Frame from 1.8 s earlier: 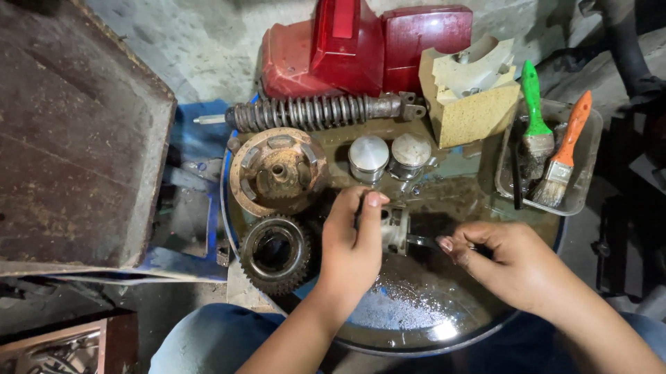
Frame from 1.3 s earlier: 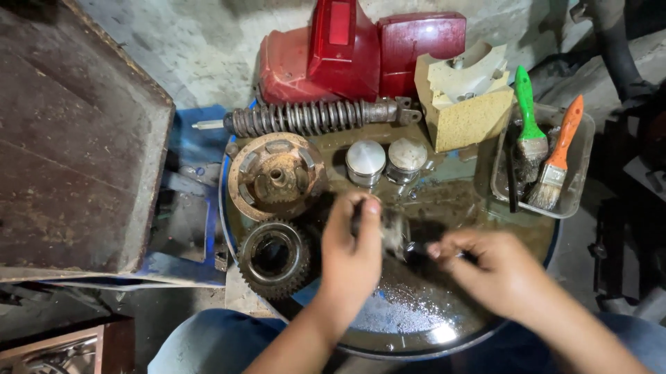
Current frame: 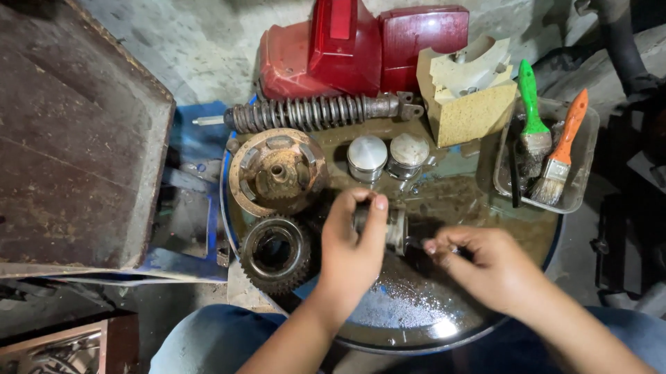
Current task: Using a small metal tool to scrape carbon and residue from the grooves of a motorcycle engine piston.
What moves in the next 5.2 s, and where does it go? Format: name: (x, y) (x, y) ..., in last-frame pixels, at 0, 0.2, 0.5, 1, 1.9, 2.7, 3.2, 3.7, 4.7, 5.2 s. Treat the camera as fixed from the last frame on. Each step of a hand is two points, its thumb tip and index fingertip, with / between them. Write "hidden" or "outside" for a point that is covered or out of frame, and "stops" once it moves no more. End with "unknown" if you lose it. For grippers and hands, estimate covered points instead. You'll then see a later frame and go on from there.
dirty metal piston with slotted skirt: (384, 229) (381, 225) (375, 220) (388, 231) (388, 232) (388, 233) (378, 226) (370, 220) (406, 239) (398, 230)
small black-handled wire brush: (424, 243) (430, 243) (434, 238) (426, 248) (426, 244) (426, 240) (451, 227) (468, 210) (442, 236) (445, 225)
left hand: (380, 200)/(379, 201) (374, 197)/(376, 204) (368, 192)/(366, 198) (388, 205)/(387, 208) (389, 208)/(385, 209) (384, 204)/(387, 211) (356, 190)/(366, 200) (349, 189)/(366, 191) (420, 223)/(410, 221) (418, 226)/(397, 217)
right hand: (431, 252)/(436, 266) (439, 253)/(436, 259) (448, 242)/(460, 263) (430, 256)/(430, 267) (432, 251)/(432, 265) (433, 246)/(449, 263) (474, 242)/(467, 235) (500, 225)/(501, 221) (445, 242)/(453, 233) (451, 237)/(459, 225)

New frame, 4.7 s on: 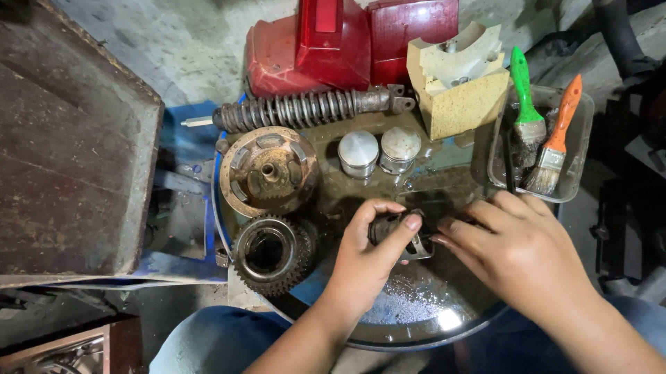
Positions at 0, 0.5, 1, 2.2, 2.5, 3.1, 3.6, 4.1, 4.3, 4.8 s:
dirty metal piston with slotted skirt: (401, 235) (392, 226) (377, 219) (342, 200) (345, 201) (353, 203) (357, 205) (359, 206) (349, 200) (352, 204)
small black-handled wire brush: (437, 231) (439, 220) (450, 210) (433, 214) (436, 206) (441, 195) (444, 194) (431, 202) (435, 197) (431, 207)
left hand: (414, 218)/(405, 216) (412, 222)/(391, 212) (391, 211)/(374, 200) (334, 199)/(321, 188) (339, 194)/(328, 186) (353, 193)/(339, 188) (355, 194)/(342, 192) (356, 193)/(343, 191) (344, 188)/(332, 185) (370, 197)/(347, 186)
right hand: (440, 237)/(447, 227) (446, 231)/(453, 219) (458, 224)/(467, 211) (448, 229)/(439, 213) (455, 223)/(446, 205) (461, 214)/(451, 196) (469, 212)/(456, 196) (461, 222)/(442, 200) (469, 219)/(447, 195) (454, 226)/(440, 206)

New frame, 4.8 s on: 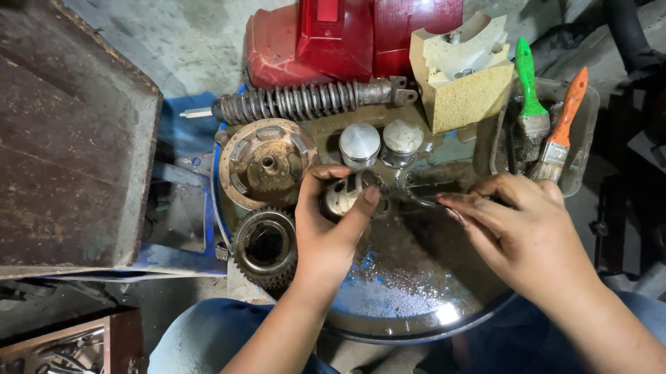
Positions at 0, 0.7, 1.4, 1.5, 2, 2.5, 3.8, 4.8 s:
dirty metal piston with slotted skirt: (354, 197) (371, 209) (379, 213) (386, 217) (397, 225) (392, 221) (389, 218) (409, 234)
small black-handled wire brush: (433, 202) (451, 199) (452, 200) (446, 203) (435, 219) (434, 219) (447, 206) (438, 222)
left hand: (371, 191)/(348, 180) (402, 216)/(377, 192) (408, 225)/(383, 198) (414, 229)/(391, 203) (424, 240)/(404, 207) (423, 233)/(397, 208) (418, 228)/(393, 200) (431, 247)/(422, 220)
right hand: (456, 221)/(443, 201) (466, 212)/(464, 198) (465, 213)/(463, 200) (455, 224)/(454, 207) (437, 227)/(442, 218) (439, 224)/(444, 215) (447, 219)/(457, 206) (441, 234)/(437, 220)

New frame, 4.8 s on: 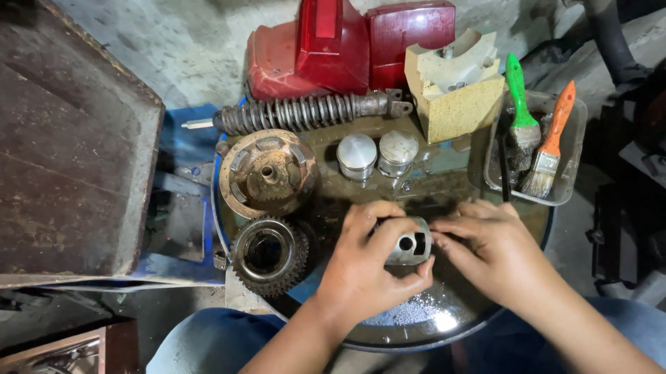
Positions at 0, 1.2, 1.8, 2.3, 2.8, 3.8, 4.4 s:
dirty metal piston with slotted skirt: (404, 242) (399, 242) (377, 226) (392, 232) (394, 234) (392, 236) (381, 228)
small black-handled wire brush: (433, 231) (430, 231) (438, 212) (431, 219) (436, 222) (427, 227) (436, 223)
left hand: (425, 256)/(415, 229) (421, 254)/(406, 226) (401, 236)/(380, 210) (414, 247)/(398, 219) (419, 249)/(401, 219) (416, 249)/(400, 218) (406, 230)/(386, 209)
right hand: (436, 243)/(431, 229) (430, 243)/(429, 235) (447, 227)/(445, 217) (442, 233)/(437, 224) (444, 238)/(443, 221) (427, 241)/(431, 228) (437, 229)/(449, 218)

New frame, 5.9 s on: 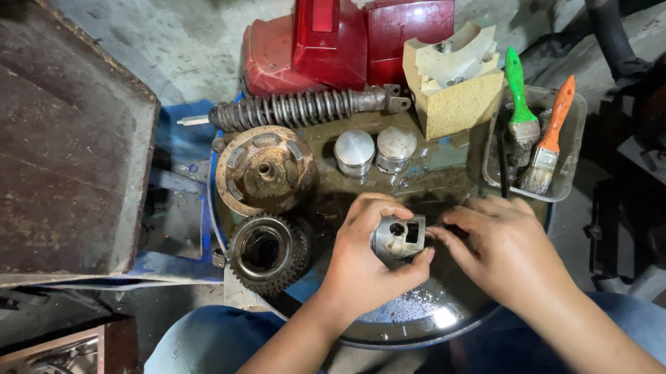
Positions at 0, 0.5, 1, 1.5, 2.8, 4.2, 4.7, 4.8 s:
dirty metal piston with slotted skirt: (398, 237) (399, 238) (383, 223) (396, 235) (386, 226) (393, 232) (385, 223) (387, 224)
small black-handled wire brush: (433, 228) (433, 233) (440, 223) (432, 229) (428, 227) (428, 225) (439, 211) (434, 216)
left hand: (425, 252)/(406, 221) (428, 254)/(407, 220) (411, 230)/(390, 207) (422, 246)/(404, 220) (412, 232)/(391, 210) (417, 244)/(402, 216) (411, 235)/(391, 207) (412, 238)/(393, 210)
right hand: (433, 237)/(442, 223) (436, 241)/(438, 238) (437, 234)/(455, 230) (431, 240)/(440, 230) (424, 241)/(439, 240) (427, 239)/(435, 227) (441, 228)/(450, 213) (437, 230)/(446, 217)

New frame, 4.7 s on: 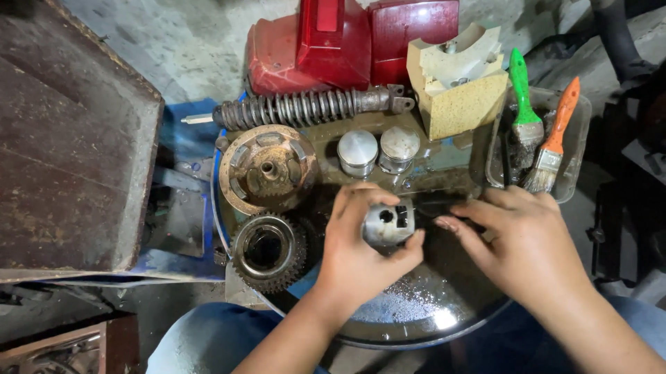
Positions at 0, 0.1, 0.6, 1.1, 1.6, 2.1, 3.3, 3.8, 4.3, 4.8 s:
dirty metal piston with slotted skirt: (388, 222) (390, 223) (400, 235) (379, 222) (374, 216) (383, 222) (363, 234) (371, 231) (368, 218) (362, 218)
small black-handled wire brush: (441, 212) (437, 216) (432, 230) (429, 218) (436, 210) (428, 222) (408, 228) (412, 230) (418, 217) (426, 212)
left hand: (413, 235)/(394, 207) (414, 238)/(396, 210) (423, 248)/(410, 217) (407, 229)/(385, 206) (400, 221)/(377, 199) (409, 228)/(387, 205) (392, 238)/(367, 216) (399, 236)/(375, 214) (397, 227)/(374, 205) (386, 219)/(365, 201)
right hand: (444, 228)/(453, 214) (439, 231)/(449, 217) (431, 240)/(440, 236) (430, 228)/(444, 223) (437, 218)/(458, 213) (426, 227)/(443, 224) (402, 233)/(421, 231) (410, 231)/(420, 232) (417, 220)/(438, 219) (426, 213)/(442, 208)

